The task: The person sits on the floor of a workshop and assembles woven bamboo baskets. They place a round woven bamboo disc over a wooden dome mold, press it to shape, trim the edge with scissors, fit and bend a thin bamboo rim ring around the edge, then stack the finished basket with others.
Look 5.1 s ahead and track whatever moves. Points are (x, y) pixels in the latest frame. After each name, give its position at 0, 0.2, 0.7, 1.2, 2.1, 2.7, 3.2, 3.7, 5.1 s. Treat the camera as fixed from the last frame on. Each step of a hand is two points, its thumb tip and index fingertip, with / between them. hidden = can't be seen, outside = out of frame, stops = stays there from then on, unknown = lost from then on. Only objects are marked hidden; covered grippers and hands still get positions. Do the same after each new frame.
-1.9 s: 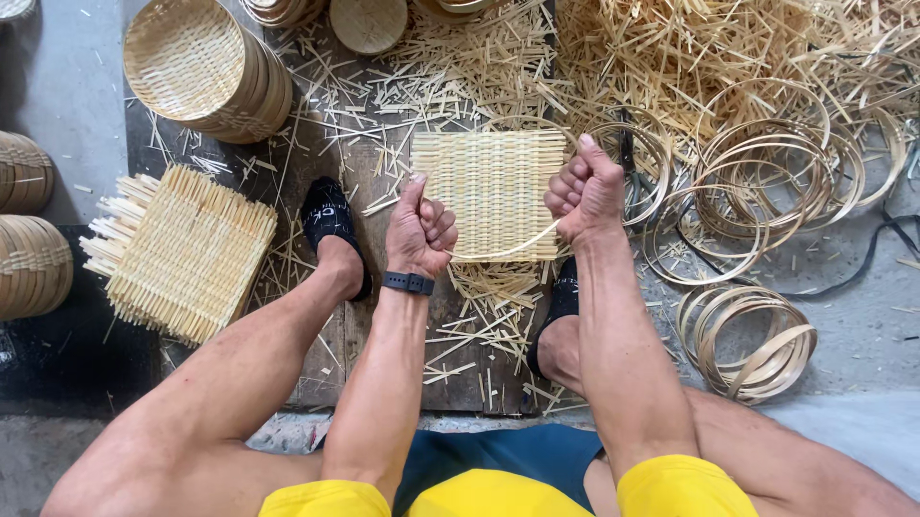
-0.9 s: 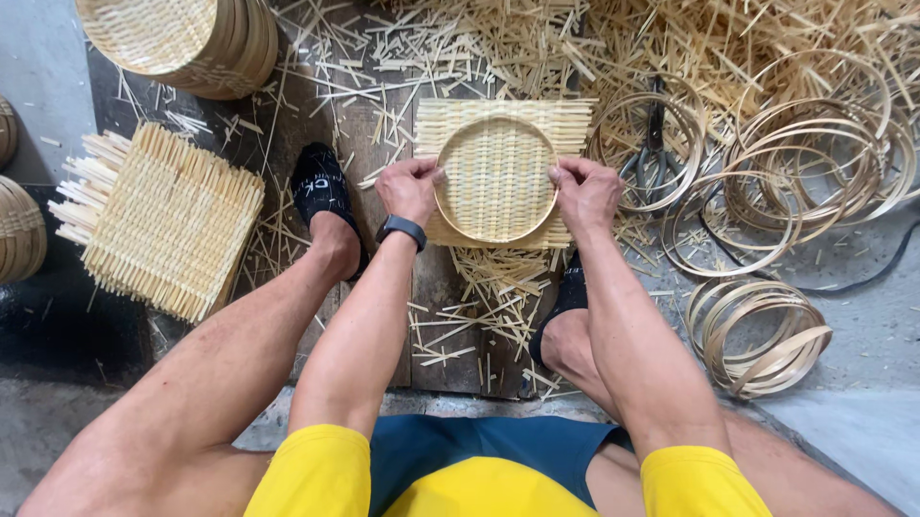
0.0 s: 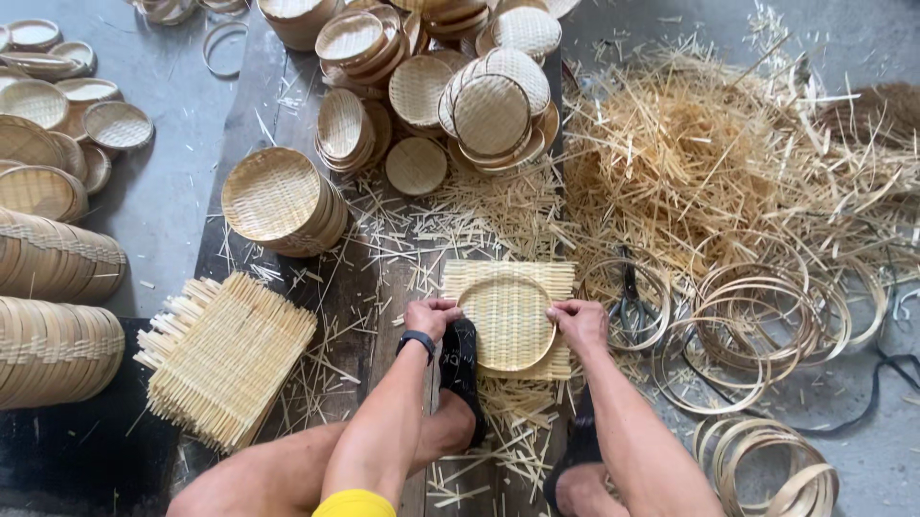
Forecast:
woven bamboo mat: (507, 319) (507, 319) (527, 304) (527, 313) (506, 332) (511, 316) (530, 297) (533, 299) (563, 355)
large metal scissors: (630, 294) (630, 294) (630, 294) (630, 294) (630, 294) (630, 294) (630, 294) (630, 294) (586, 341)
thin bamboo rim ring: (625, 304) (625, 304) (625, 304) (625, 304) (625, 304) (625, 304) (625, 304) (727, 355) hidden
left hand: (464, 307)/(457, 300) (463, 307)/(456, 300) (499, 278)/(500, 263) (506, 275)/(507, 271) (504, 273)/(503, 281) (523, 307)/(507, 278) (510, 386)/(519, 362) (530, 361)/(515, 310) (534, 362)/(528, 309)
right hand: (546, 309)/(554, 302) (546, 309)/(554, 304) (481, 369)/(496, 302) (477, 376)/(482, 322) (514, 279)/(512, 282) (619, 301)/(624, 301) (603, 365)/(609, 339) (676, 393)/(666, 383) (597, 360)/(623, 359)

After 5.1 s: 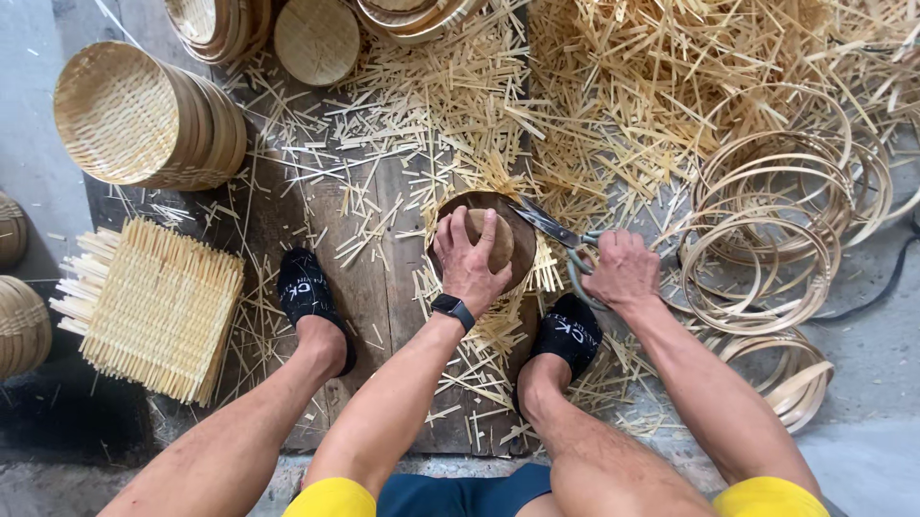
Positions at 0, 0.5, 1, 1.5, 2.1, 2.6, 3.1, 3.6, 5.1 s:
woven bamboo mat: (538, 261) (487, 307) (420, 239) (429, 210) (418, 224) (433, 202) (470, 189) (508, 195) hidden
round wooden mold: (483, 241) (477, 246) (473, 242) (471, 242) (470, 243) (466, 242) (477, 245) (471, 243) (480, 266)
large metal scissors: (566, 240) (574, 236) (569, 230) (543, 218) (563, 225) (558, 223) (556, 225) (548, 222) (617, 182)
left hand: (507, 269)/(494, 211) (481, 283)/(508, 233) (507, 274)/(477, 208) (499, 278)/(492, 209) (498, 286)/(482, 213) (485, 291)/(498, 229) (498, 282)/(493, 215) (491, 284)/(489, 216) (471, 207)/(459, 202)
right hand: (582, 255)/(612, 252) (594, 244)/(608, 237) (580, 249)/(610, 233) (574, 239)/(592, 220) (587, 232)/(599, 226) (573, 239)/(599, 227) (575, 247)/(601, 227) (578, 230)/(590, 221) (525, 254)/(534, 246)

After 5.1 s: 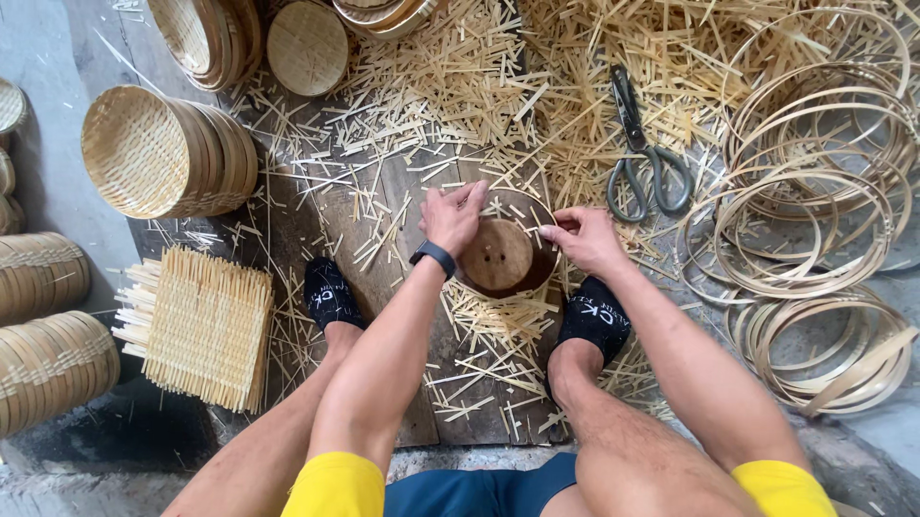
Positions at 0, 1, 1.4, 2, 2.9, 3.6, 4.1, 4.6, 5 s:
woven bamboo mat: hidden hidden hidden (490, 189) (444, 216) (477, 217) (120, 123) (135, 120) (152, 147)
thin bamboo rim ring: (500, 241) (505, 243) (503, 230) (502, 207) (444, 216) (478, 217) (122, 122) (138, 120) (147, 140)
round wooden mold: (500, 250) (501, 250) (501, 234) (509, 222) (556, 229) (595, 238) (604, 227) (599, 225) (507, 202)
left hand: (484, 190)/(472, 187) (459, 231)/(445, 227) (488, 271)/(488, 268) (465, 263)/(463, 240) (384, 187)/(398, 217) (440, 270)/(465, 251) (171, 170)/(182, 157) (183, 175)/(196, 159) (260, 251)/(188, 220)
right hand: (546, 233)/(556, 222) (553, 250)/(557, 253) (551, 262)/(549, 262) (548, 247)/(553, 232) (589, 244)/(553, 215) (628, 253)/(600, 229) (635, 245)/(611, 219) (626, 241)/(604, 212) (529, 224)/(520, 195)

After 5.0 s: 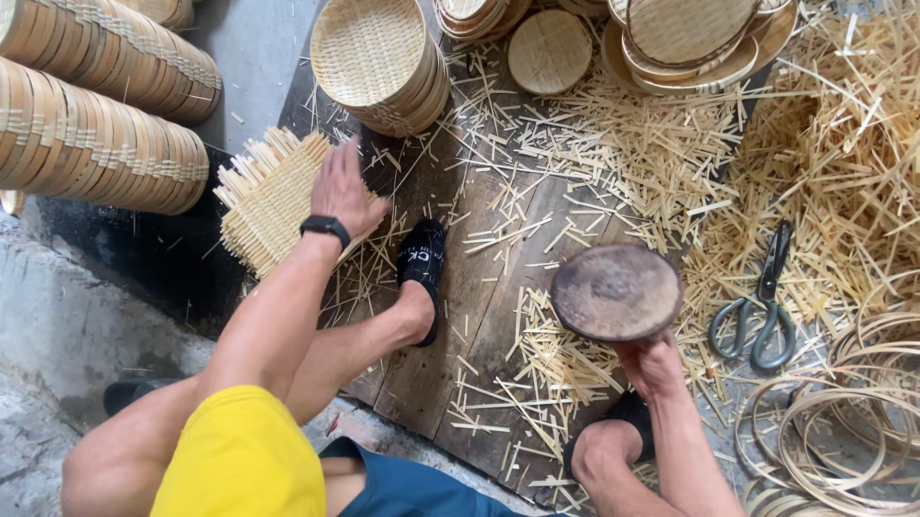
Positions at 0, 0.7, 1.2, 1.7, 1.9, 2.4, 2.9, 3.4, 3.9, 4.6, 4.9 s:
round wooden mold: (617, 293) (592, 279) hidden hidden hidden hidden hidden hidden hidden hidden hidden
woven bamboo mat: (292, 205) (376, 166) (595, 292) (588, 305) (585, 312) (600, 316) stops
thin bamboo rim ring: (881, 480) (881, 480) (881, 480) (881, 480) (881, 480) (875, 490) outside outside outside (656, 377) (643, 370)
left hand: (384, 202)/(349, 142) (384, 179)/(371, 188) (574, 327)/(571, 292) (518, 286)/(511, 274) (519, 289)/(501, 256) (471, 249)/(443, 213) (538, 251)/(521, 212) (678, 359)/(672, 328) (622, 284)/(597, 355) (602, 241)/(602, 264) (606, 233)/(581, 258)
right hand: (629, 325)/(629, 293) (631, 326)/(613, 340) (633, 325)/(642, 316) (629, 346)/(639, 334) (736, 395)/(756, 401) outside outside outside (608, 371)/(632, 372) (760, 321)/(714, 332) (740, 311)/(704, 318)

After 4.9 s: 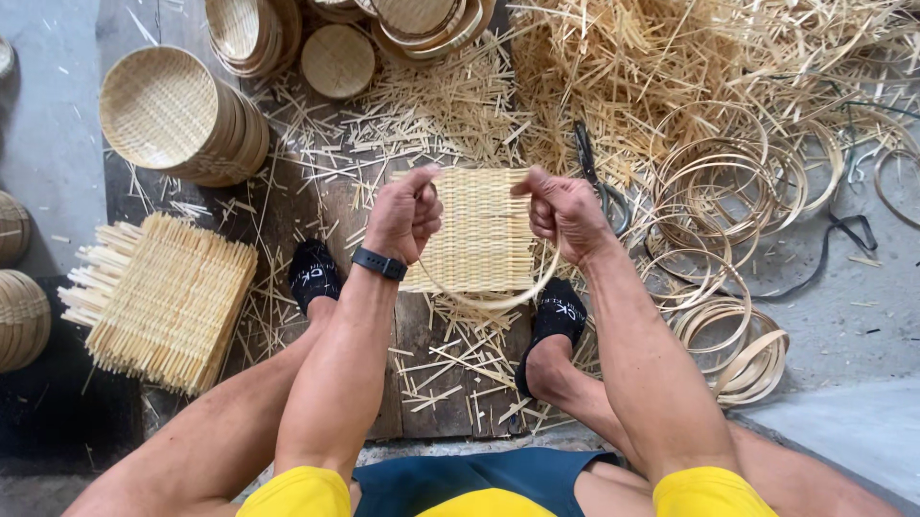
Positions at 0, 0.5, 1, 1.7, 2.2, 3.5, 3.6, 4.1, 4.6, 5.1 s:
round wooden mold: hidden hidden hidden hidden hidden (480, 202) (467, 220) (458, 236) (464, 241) (460, 245)
large metal scissors: (592, 175) (592, 175) (592, 175) (592, 175) (592, 175) (592, 175) (592, 175) (582, 191) (597, 220) (521, 241)
woven bamboo mat: (471, 230) (471, 230) (471, 230) (471, 230) (480, 213) (509, 201) (503, 209) (480, 196) (484, 192) (457, 198)
thin bamboo rim ring: (487, 241) (465, 231) (459, 231) (462, 233) (468, 231) (492, 207) (472, 224) (461, 230) (465, 234) (460, 238)
left hand: (427, 164)/(419, 192) (412, 226)/(410, 222) (410, 229)/(402, 221) (414, 231)/(408, 226) (467, 188)/(468, 180) (476, 223)/(466, 215) (473, 257)/(475, 250) (492, 240)/(437, 197) (476, 276)/(479, 207) (463, 280)/(478, 228)
right hand: (542, 174)/(525, 193) (515, 223)/(518, 212) (511, 221)/(514, 212) (515, 226)/(521, 218) (436, 298)/(436, 238) (672, 213)/(679, 212) (648, 236)/(656, 235) (569, 232)/(591, 221) (571, 241)/(569, 252) (509, 263)/(523, 283)

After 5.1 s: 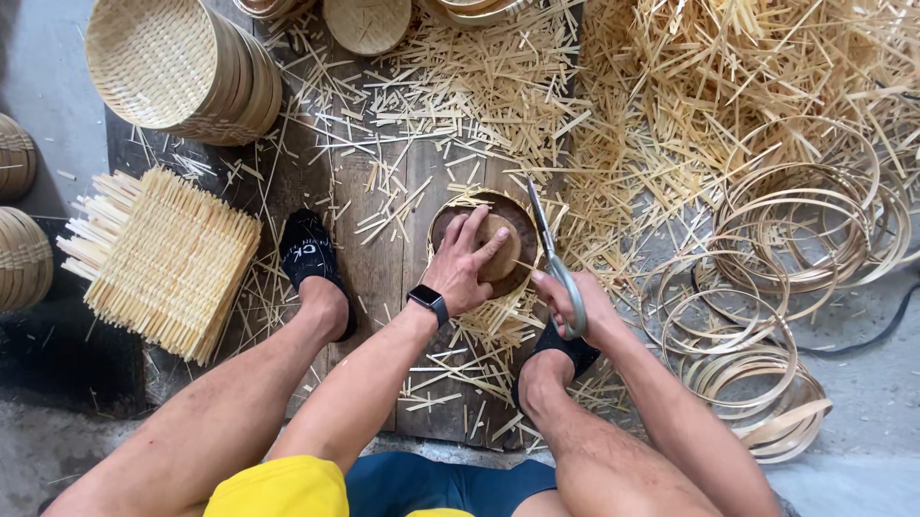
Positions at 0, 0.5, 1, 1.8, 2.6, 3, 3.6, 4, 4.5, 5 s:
round wooden mold: (484, 246) (503, 240) (504, 244) (497, 243) (492, 249) stops
large metal scissors: (553, 261) (585, 268) (584, 244) (579, 237) (568, 228) (568, 228) (575, 230) (575, 229) (578, 229) (561, 222)
woven bamboo mat: (489, 198) (525, 191) (476, 203) (460, 208) (453, 206) (456, 203) (473, 187) (497, 186) (531, 198) hidden
thin bamboo rim ring: (484, 246) (503, 240) (504, 244) (497, 243) (492, 249) stops
left hand: (482, 283)/(507, 231) (541, 267)/(503, 207) (524, 279)/(512, 208) (514, 281)/(511, 210) (489, 296)/(530, 232) (505, 294)/(517, 220) (499, 292)/(517, 226) (505, 293)/(512, 219) (500, 279)/(515, 219) (481, 287)/(526, 250)
right hand: (536, 279)/(548, 302) (584, 293)/(618, 284) (597, 259)/(623, 255) (606, 245)/(614, 243) (600, 235)/(609, 236) (593, 249)/(611, 234) (602, 236)/(615, 232) (603, 230)/(617, 234) (600, 238)/(618, 232) (578, 249)/(607, 220)

